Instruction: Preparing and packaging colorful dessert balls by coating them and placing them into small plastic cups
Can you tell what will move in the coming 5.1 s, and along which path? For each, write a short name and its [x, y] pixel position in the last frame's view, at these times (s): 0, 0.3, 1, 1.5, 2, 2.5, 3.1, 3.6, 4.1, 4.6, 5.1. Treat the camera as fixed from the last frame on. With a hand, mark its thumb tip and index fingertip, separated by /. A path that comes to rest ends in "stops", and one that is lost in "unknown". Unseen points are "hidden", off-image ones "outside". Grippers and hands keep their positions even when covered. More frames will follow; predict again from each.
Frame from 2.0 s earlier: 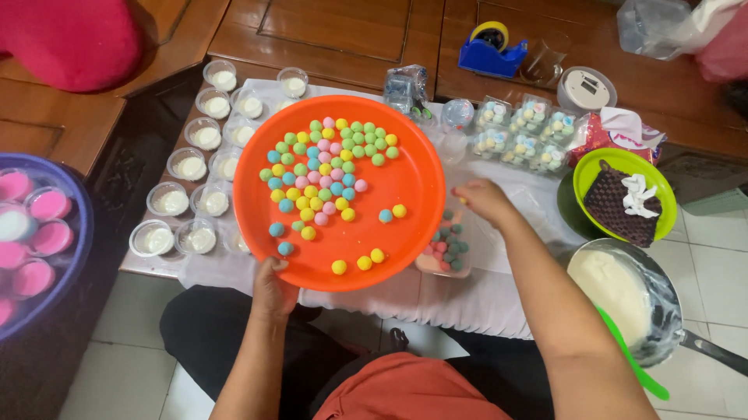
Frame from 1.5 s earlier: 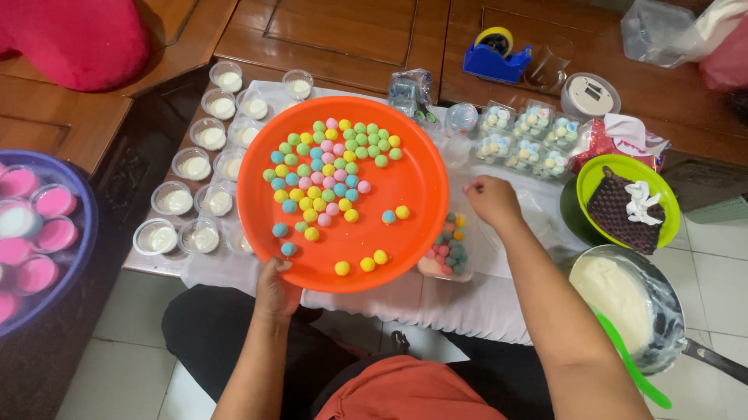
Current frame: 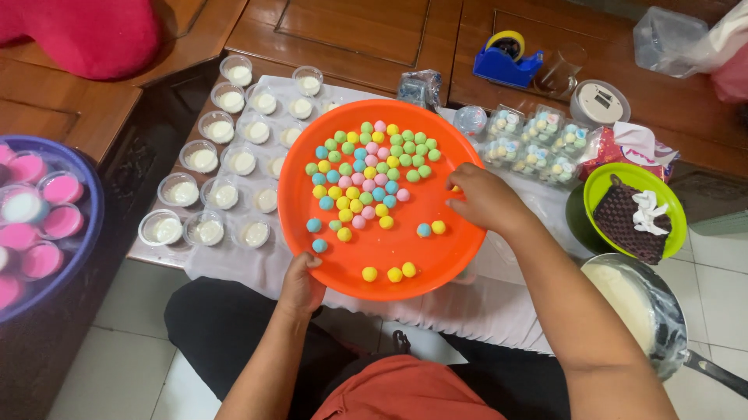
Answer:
orange round tray: [382, 199] [391, 197] [385, 199] [376, 195] [341, 185] [386, 198] [392, 192] [376, 194] [340, 186] [379, 191] [402, 197]
pair of yellow dessert balls: [438, 226] [442, 225] [449, 222] [448, 224] [465, 228] hidden hidden hidden hidden hidden hidden
pair of yellow dessert balls: [402, 272] [402, 272] [402, 272] [402, 272] [402, 272] [402, 272] [392, 267] [427, 235] [450, 222] hidden hidden
left hand: [317, 265]/[323, 235] [323, 264]/[328, 234] [318, 262]/[323, 235] [310, 262]/[311, 233] [288, 262]/[288, 231] [320, 265]/[322, 237] [325, 259]/[328, 235] [313, 260]/[315, 234] [288, 260]/[286, 231] [319, 260]/[319, 232] [337, 258]/[341, 235]
right hand: [453, 204]/[452, 192] [400, 231]/[402, 216] [445, 216]/[440, 204] [439, 232]/[438, 217] [457, 219]/[465, 211] [416, 209]/[410, 197] [402, 263]/[402, 257] [414, 244]/[421, 241] [445, 215]/[449, 212] [428, 201]/[425, 188] [368, 257]/[364, 219]

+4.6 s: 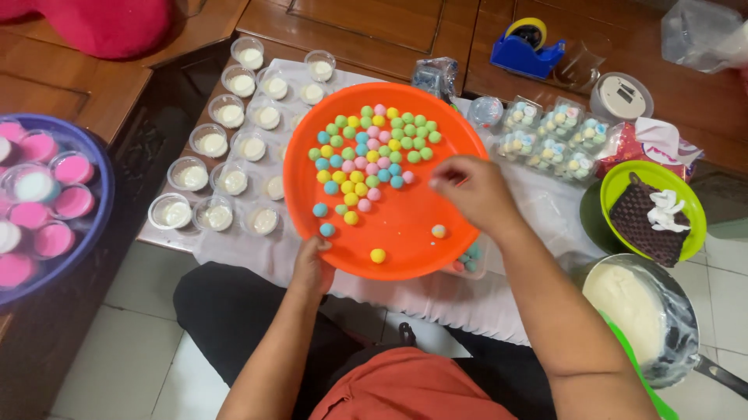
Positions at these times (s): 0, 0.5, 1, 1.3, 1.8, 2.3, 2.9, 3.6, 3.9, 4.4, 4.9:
orange round tray: [387, 181] [411, 186] [412, 187] [411, 185] [412, 185] [406, 180] [406, 178] [397, 181] [371, 178] [359, 172] [397, 189]
handful of yellow dessert balls: hidden [369, 217] [375, 227] [375, 239] [389, 257] [388, 254] [384, 250] [389, 251] [492, 197] [470, 211] [470, 211]
left hand: [326, 249]/[326, 221] [344, 247]/[348, 224] [346, 248]/[350, 227] [344, 248]/[347, 224] [344, 247]/[347, 224] [342, 245]/[344, 221] [342, 243]/[342, 219] [336, 247]/[336, 221] [316, 247]/[315, 218] [305, 247]/[302, 216] [330, 255]/[332, 225]
right hand: [437, 191]/[435, 177] [376, 246]/[372, 209] [373, 244]/[380, 211] [378, 254]/[382, 235] [369, 232]/[366, 210] [380, 241]/[383, 215] [380, 252]/[388, 233] [388, 258]/[392, 251] [487, 187]/[485, 188] [483, 206]/[484, 203] [477, 167]/[478, 153]

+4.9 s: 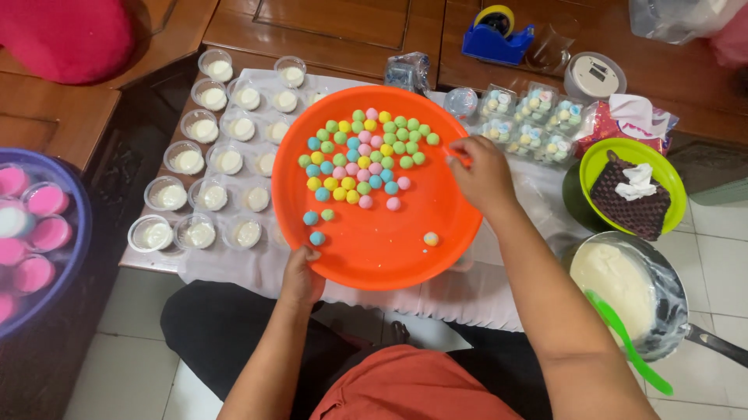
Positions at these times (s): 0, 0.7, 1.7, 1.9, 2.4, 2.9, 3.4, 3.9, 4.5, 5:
orange round tray: [378, 188] [397, 203] [383, 189] [362, 183] [326, 169] [384, 192] [396, 199] [390, 196] [325, 172] [375, 192]
handful of green dessert balls: [425, 135] [439, 163] [437, 217] [470, 179] [438, 251] hidden hidden hidden hidden hidden
handful of green dessert balls: hidden hidden hidden hidden [362, 133] [362, 133] [429, 174] [442, 170] [439, 240] hidden
left hand: [315, 259]/[315, 229] [324, 267]/[329, 243] [316, 258]/[318, 228] [300, 256]/[300, 226] [277, 255]/[273, 223] [314, 263]/[317, 232] [321, 265]/[324, 240] [318, 262]/[322, 233] [272, 255]/[269, 222] [305, 264]/[307, 232]
right hand: [453, 161]/[452, 147] [437, 194]/[437, 157] [439, 231]/[433, 216] [465, 200]/[464, 178] [451, 227]/[450, 220] [434, 181]/[429, 153] [432, 192]/[419, 165] [445, 182]/[435, 164] [430, 233]/[436, 218] [450, 161]/[445, 142]

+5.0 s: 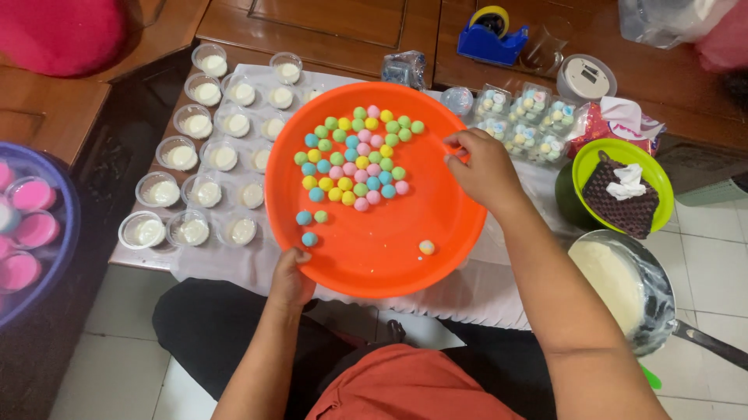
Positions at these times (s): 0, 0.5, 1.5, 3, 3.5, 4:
orange round tray: [375, 190] [400, 203] [319, 172] [408, 209] [348, 181] [312, 166]
handful of green dessert balls: [409, 127] [445, 158] [448, 203] hidden hidden hidden
green dessert ball: hidden hidden [344, 131] [443, 159] [482, 180] hidden
left hand: [304, 261]/[306, 229] [323, 265]/[329, 237] [263, 257]/[258, 223] [329, 267]/[336, 239] [284, 257]/[284, 225] [261, 251]/[257, 220]
right hand: [452, 160]/[448, 140] [439, 171]/[443, 152] [441, 210]/[445, 200] [446, 170]/[442, 159] [480, 191]/[479, 176] [456, 203]/[458, 200]

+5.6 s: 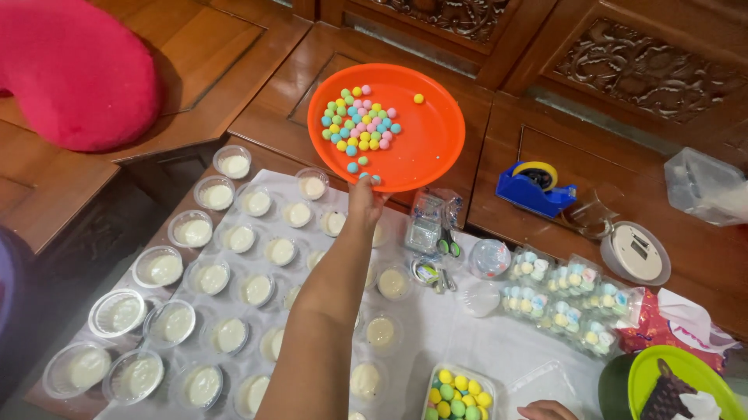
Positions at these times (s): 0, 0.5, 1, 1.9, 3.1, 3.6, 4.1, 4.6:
orange round tray: [386, 127] [378, 136] [383, 144] [388, 158] stops
clear rectangular lid: [543, 391] [543, 391] [543, 391] [539, 397] outside outside outside outside
left hand: [375, 180]/[359, 167] [375, 178]/[355, 173] [376, 173]/[369, 181] outside/[407, 415] outside/[465, 412] outside outside/[475, 418] outside

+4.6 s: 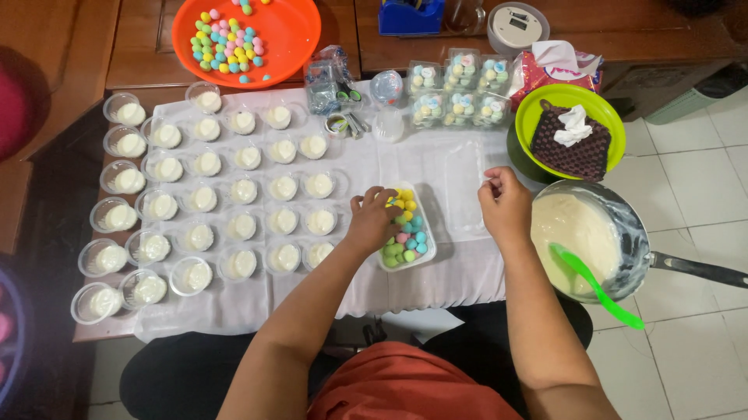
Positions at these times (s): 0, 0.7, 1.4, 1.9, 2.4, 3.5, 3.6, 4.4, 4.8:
clear rectangular container of dessert balls: [404, 228] [404, 228] [404, 228] [404, 228] [404, 228] [404, 228] [404, 228] [399, 229] [412, 192]
clear rectangular lid: [467, 190] [462, 192] [394, 227] [393, 225] [396, 223] [398, 223] [398, 220] [398, 227] [412, 191]
left hand: [396, 230]/[399, 217] [394, 257]/[385, 246] [360, 210]/[351, 202] [364, 218]/[357, 193] [385, 214]/[371, 186] [389, 213]/[383, 185] [388, 213]/[382, 184] [378, 235]/[375, 239] [401, 197]/[366, 181]
right hand: [487, 187]/[487, 179] [481, 187]/[481, 178] [390, 224]/[396, 207] [406, 217]/[409, 197] [392, 211]/[395, 182] [393, 207]/[396, 181] [392, 207]/[395, 179] [425, 220]/[424, 208] [442, 177]/[437, 177]

